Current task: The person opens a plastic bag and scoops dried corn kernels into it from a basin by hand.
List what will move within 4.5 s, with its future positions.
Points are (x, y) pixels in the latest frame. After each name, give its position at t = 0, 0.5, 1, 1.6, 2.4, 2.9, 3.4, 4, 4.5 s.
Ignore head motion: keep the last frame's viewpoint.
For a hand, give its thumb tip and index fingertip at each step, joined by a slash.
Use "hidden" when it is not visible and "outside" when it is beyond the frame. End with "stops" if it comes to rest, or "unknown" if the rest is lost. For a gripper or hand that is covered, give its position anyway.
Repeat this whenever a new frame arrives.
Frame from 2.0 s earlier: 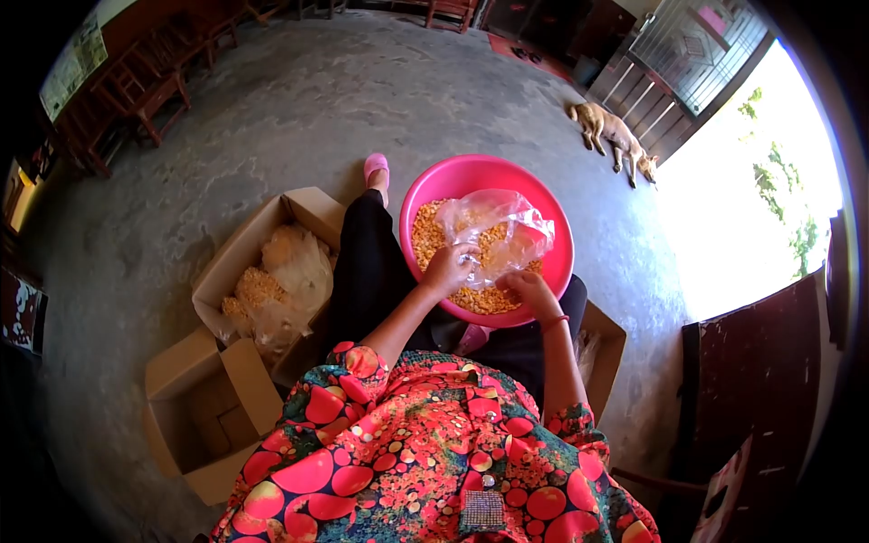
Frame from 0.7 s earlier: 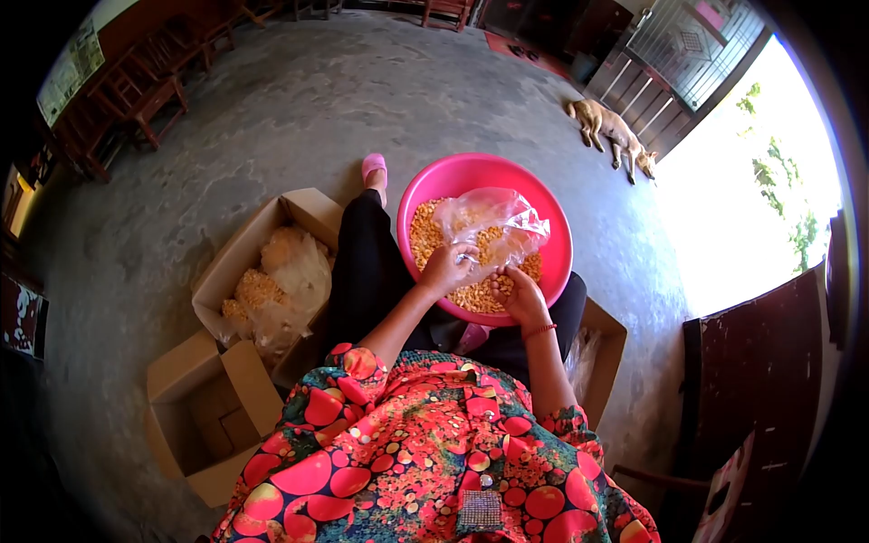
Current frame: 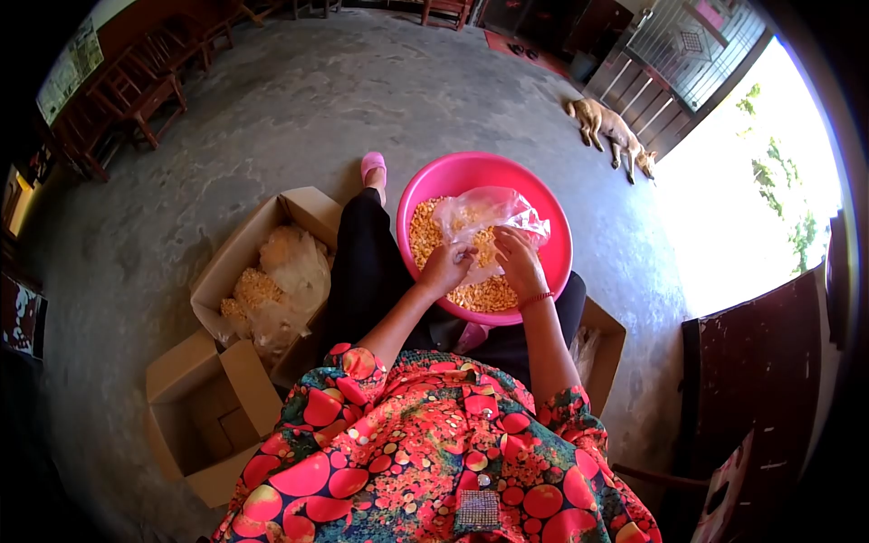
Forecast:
dried corn kernels: (496, 251) (499, 292) (476, 293) (494, 285) (502, 282) (497, 254) (489, 293) (474, 295) (492, 287)
right hand: (507, 235)/(497, 226) (499, 290)/(500, 289) (463, 298)/(463, 293) (495, 267)/(485, 274) (509, 265)/(499, 267) (512, 237)/(504, 234) (505, 269)/(499, 279) (463, 303)/(468, 301) (489, 276)/(481, 281)

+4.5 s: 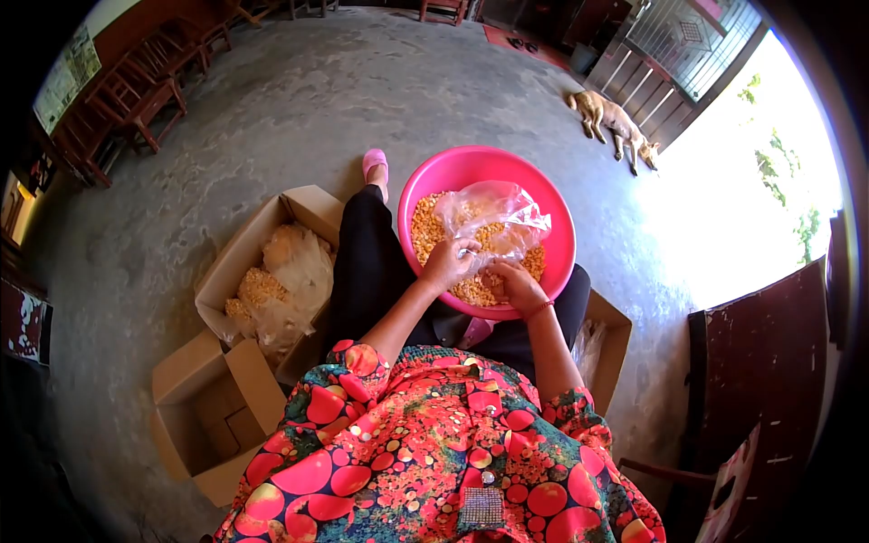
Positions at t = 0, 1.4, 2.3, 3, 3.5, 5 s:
dried corn kernels: (494, 281) (515, 260) (475, 287) (498, 278) (507, 266) (491, 289)
right hand: (491, 270)/(483, 274) (528, 244)/(516, 248) (464, 283)/(463, 287) (503, 256)/(495, 260) (515, 248)/(509, 251) (492, 281)/(492, 280)

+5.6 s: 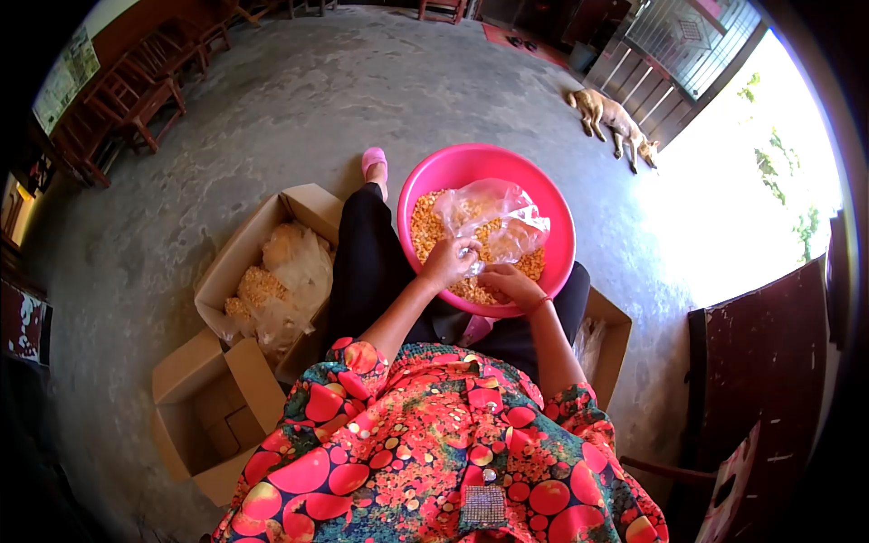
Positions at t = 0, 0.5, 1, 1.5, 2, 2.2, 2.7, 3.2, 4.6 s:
dried corn kernels: (489, 285) (498, 278) (506, 272) (503, 269) (500, 269) (500, 269) (508, 267) (498, 248) (498, 279)
right hand: (484, 278)/(482, 286) (497, 262)/(491, 269) (513, 256)/(503, 253) (508, 257)/(499, 254) unknown

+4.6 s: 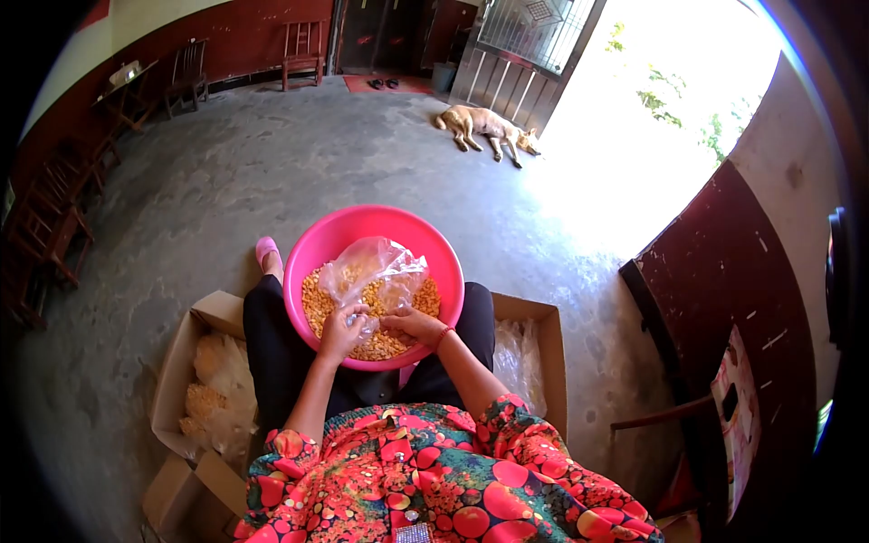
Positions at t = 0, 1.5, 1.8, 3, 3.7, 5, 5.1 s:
dried corn kernels: (394, 330) (391, 337) (376, 344) (393, 320) (409, 305) (378, 342) (379, 340)
right hand: (383, 318)/(385, 330) (389, 339)/(393, 333) (374, 347)/(379, 345) (393, 305)/(384, 304) (413, 302)/(408, 293) (372, 344)/(374, 343) (373, 338)/(374, 340)

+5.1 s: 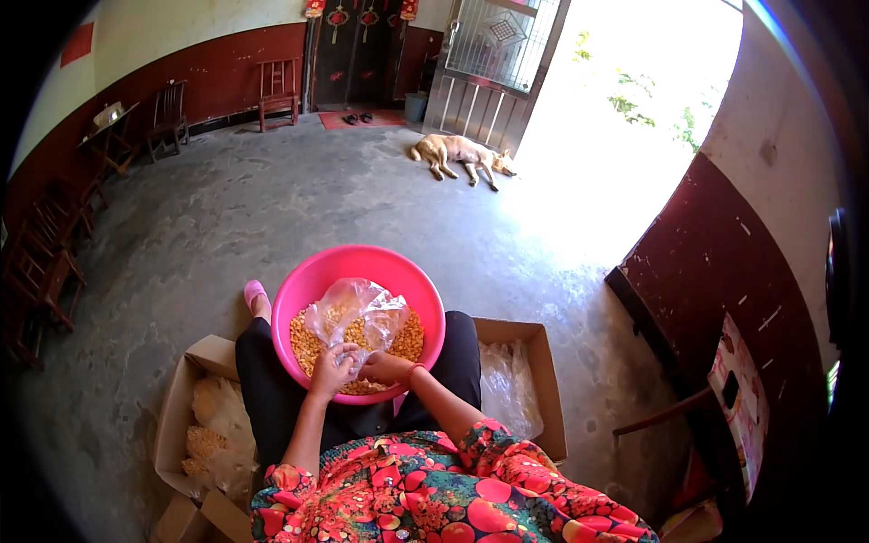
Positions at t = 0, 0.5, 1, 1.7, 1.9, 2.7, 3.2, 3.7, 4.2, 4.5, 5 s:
dried corn kernels: (367, 375) (376, 365) (374, 364) (373, 365) (374, 365) (374, 366) (374, 365) (386, 354) (357, 333) (382, 363) (363, 380)
right hand: (360, 373)/(362, 375) (363, 356)/(363, 365) (363, 355)/(364, 364) (363, 356)/(366, 366) (364, 355)/(364, 364) (362, 356)/(362, 363) (364, 352)/(364, 362) (377, 335)/(373, 342) (359, 321)/(351, 320) (379, 365)/(380, 365) (356, 382)/(353, 376)

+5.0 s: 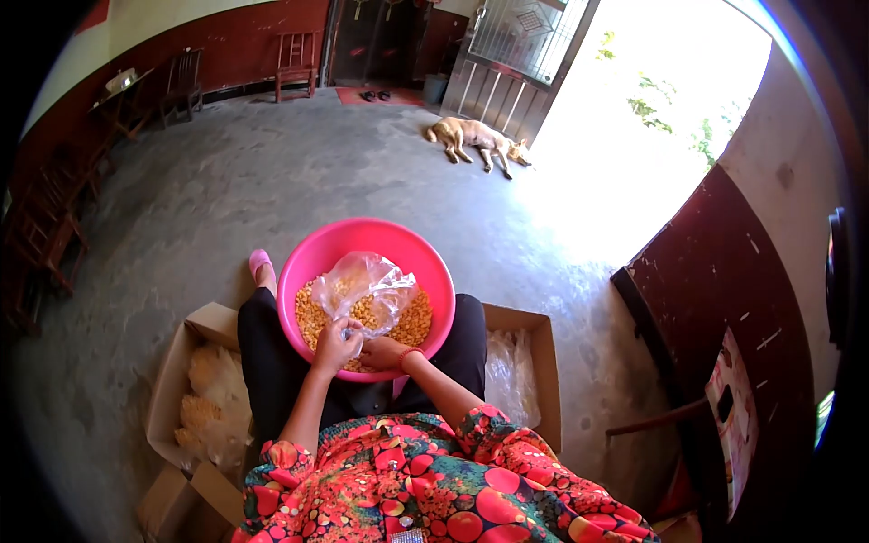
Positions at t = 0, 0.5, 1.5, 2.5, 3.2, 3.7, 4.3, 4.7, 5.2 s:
dried corn kernels: (367, 357) (373, 350) (382, 340) (390, 343) (368, 353) (375, 350) (376, 351) (381, 344) (364, 308)
right hand: (360, 359)/(357, 353) (361, 347)/(362, 349) (373, 322)/(370, 330) (387, 342)/(388, 336) (361, 356)/(365, 358) (362, 342)/(366, 354) (362, 349)/(364, 356) (369, 330)/(369, 339) (365, 295)/(355, 297)

